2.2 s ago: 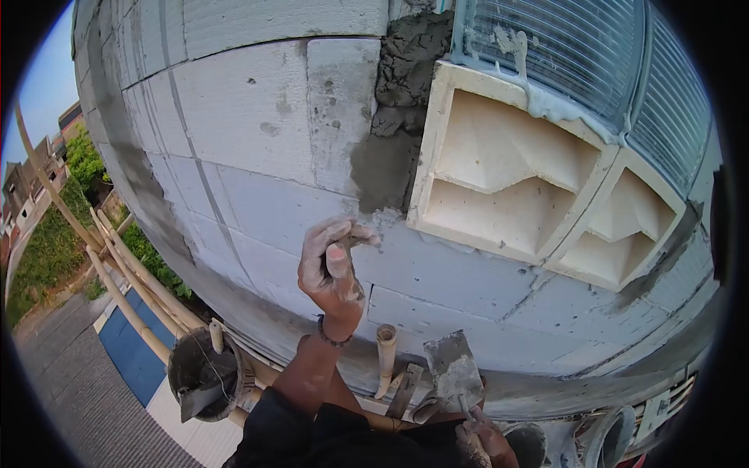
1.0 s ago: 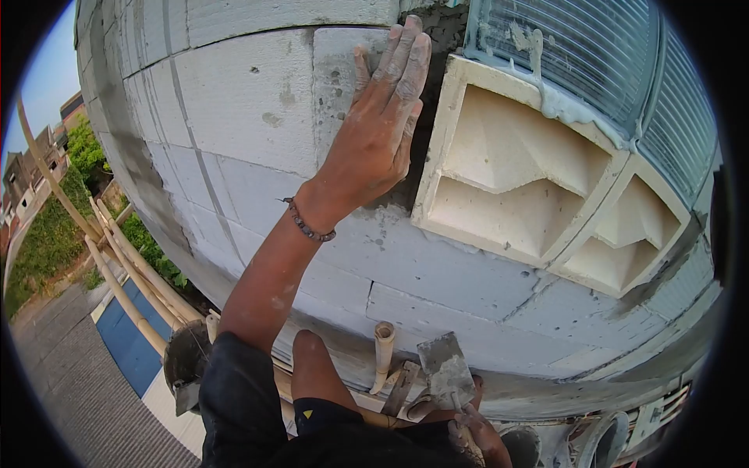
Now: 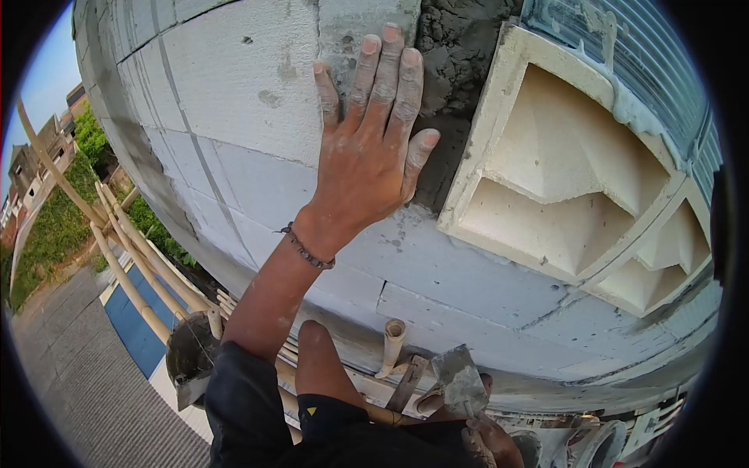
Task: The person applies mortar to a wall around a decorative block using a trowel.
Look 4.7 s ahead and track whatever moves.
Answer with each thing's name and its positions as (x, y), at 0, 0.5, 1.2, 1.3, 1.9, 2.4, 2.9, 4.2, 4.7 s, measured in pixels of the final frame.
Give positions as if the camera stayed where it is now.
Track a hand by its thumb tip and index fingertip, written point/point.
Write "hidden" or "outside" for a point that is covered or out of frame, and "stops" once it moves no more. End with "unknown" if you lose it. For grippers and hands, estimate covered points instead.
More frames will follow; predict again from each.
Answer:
steel trowel with wooden handle: (463, 391) (452, 386) (444, 388) (445, 391) (446, 389) (448, 393) (451, 393) (443, 389) (443, 389)
left hand: (435, 133)/(412, 54) (448, 147)/(448, 67) (431, 157)/(467, 88) (424, 156)/(448, 88) (442, 156)/(450, 87) (441, 153)/(442, 85) (445, 153)/(438, 79) (463, 73)/(448, 14) (466, 50)/outside
right hand: (471, 422)/(465, 415) (461, 418)/(457, 411) (453, 422)/(453, 420) (453, 424)/(454, 422) (452, 422)/(453, 418) (452, 426)/(456, 421) (454, 428)/(462, 423) (446, 425)/(457, 420) (446, 421)/(456, 418)

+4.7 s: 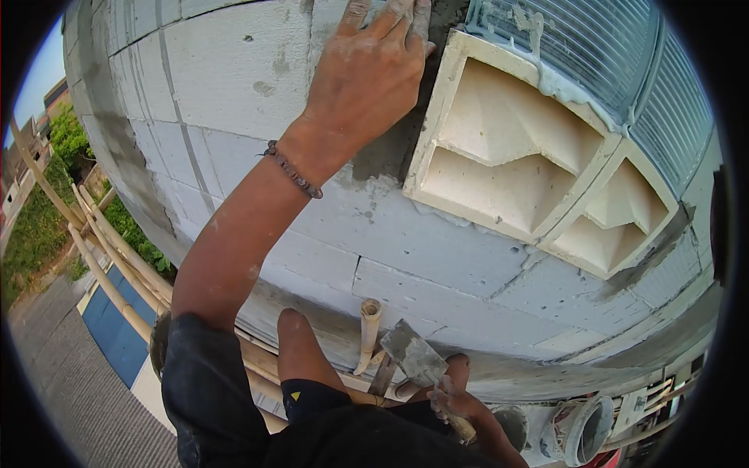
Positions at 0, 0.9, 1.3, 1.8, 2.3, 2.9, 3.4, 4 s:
steel trowel with wooden handle: (421, 362) (418, 362) (413, 363) (411, 358) (406, 362) stops
left hand: (422, 50)/(424, 1) (391, 135)/(394, 82) (394, 137)/(385, 83) (400, 132)/(384, 91) (409, 139)/(405, 99) (395, 158)/(415, 115) (390, 162)/(396, 121) (390, 178)/(372, 138)
right hand: (428, 393)/(438, 390) (424, 394)/(431, 389) (421, 395)/(429, 389) (419, 394)/(428, 388) (414, 395)/(423, 391) (410, 389)/(419, 384) stops

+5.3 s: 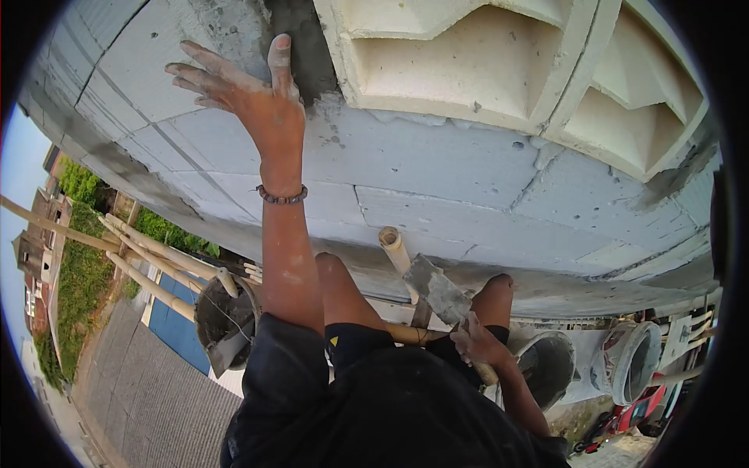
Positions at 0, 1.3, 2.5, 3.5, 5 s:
steel trowel with wooden handle: (445, 300) (445, 300) (423, 293) (413, 297) (436, 302)
left hand: (292, 45)/(192, 48) (326, 56)/(210, 70) (338, 63)/(221, 51) (365, 106)/(336, 44) (365, 47)/outside
right hand: (452, 336)/(461, 326) (448, 333)/(458, 325) (433, 327)/(445, 321) (424, 330)/(434, 322) (442, 335)/(453, 328)

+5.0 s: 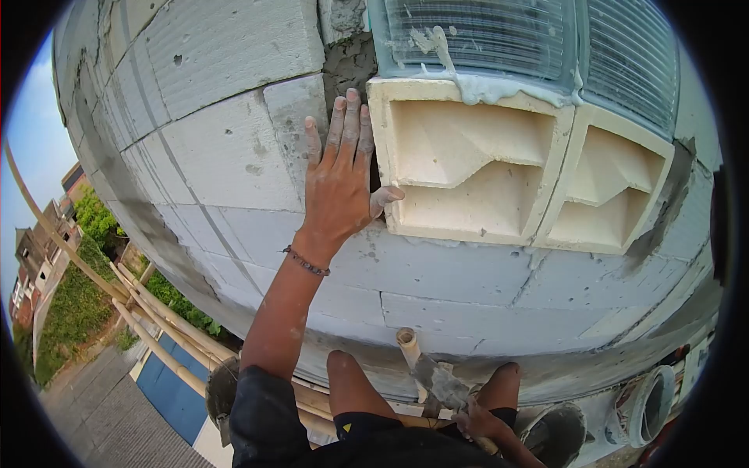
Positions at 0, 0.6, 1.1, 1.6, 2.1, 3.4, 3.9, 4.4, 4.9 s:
steel trowel with wooden handle: (447, 390) (456, 382) (593, 395) (568, 435) (563, 450) (575, 443) (583, 431) (574, 432) (558, 442)
left hand: (410, 195)/(366, 108) (410, 303)/(407, 259) (440, 394)/(448, 372) (533, 427)/(529, 410) (531, 444)/(541, 415) (539, 428)/(545, 405) (539, 420)/(545, 404) stops
right hand: (453, 417)/(464, 411) (461, 417)/(467, 404) (570, 437)/(577, 427) outside/(583, 454) outside/(569, 458) (569, 445)/(569, 448) (585, 432)/(580, 439) (567, 433)/(563, 441) (549, 450)/(549, 458)

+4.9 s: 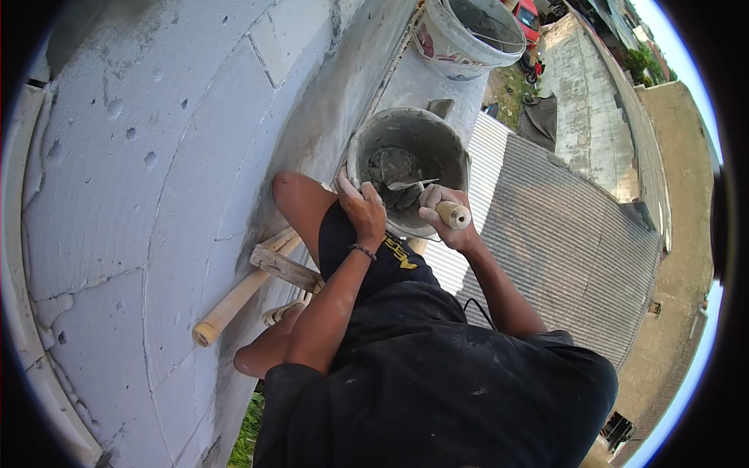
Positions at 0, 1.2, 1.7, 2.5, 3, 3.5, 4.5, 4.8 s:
steel trowel with wooden handle: (415, 191) (401, 177) (429, 170) (403, 190) (460, 173) (472, 154) hidden hidden
left hand: (365, 184)/(349, 167) (364, 186)/(345, 164) (358, 186)/(340, 166) (361, 178)/(351, 154) (380, 168)/(367, 144) (431, 183)/(415, 141) unknown
right hand: (420, 210)/(434, 213) (394, 205)/(411, 206) (446, 160)/(451, 167) (406, 212)/(421, 210) (524, 120)/(518, 134) (601, 127)/(582, 140) (492, 69)/(476, 46) (407, 73)/(407, 58)

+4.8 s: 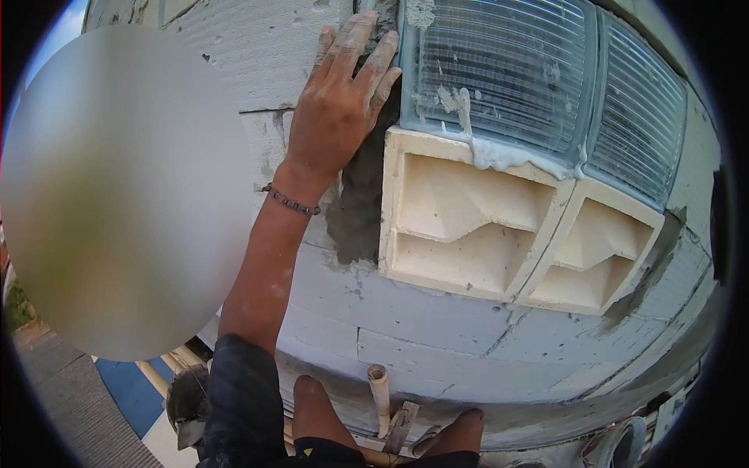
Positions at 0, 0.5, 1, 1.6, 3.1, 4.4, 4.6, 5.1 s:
steel trowel with wooden handle: hidden hidden hidden outside (606, 383) (504, 408) (502, 407) (490, 408)
left hand: (392, 75)/(395, 37) (382, 94)/(393, 54) (387, 97)/(397, 48) (363, 146)/(369, 96) (318, 311)/(319, 295) (311, 311)/(299, 302) (308, 312)/(300, 306) (348, 334)/(344, 331)
right hand: (590, 438)/(593, 435) (583, 436)/(583, 435) (585, 442)/(581, 442) (576, 456)/(569, 461) unknown

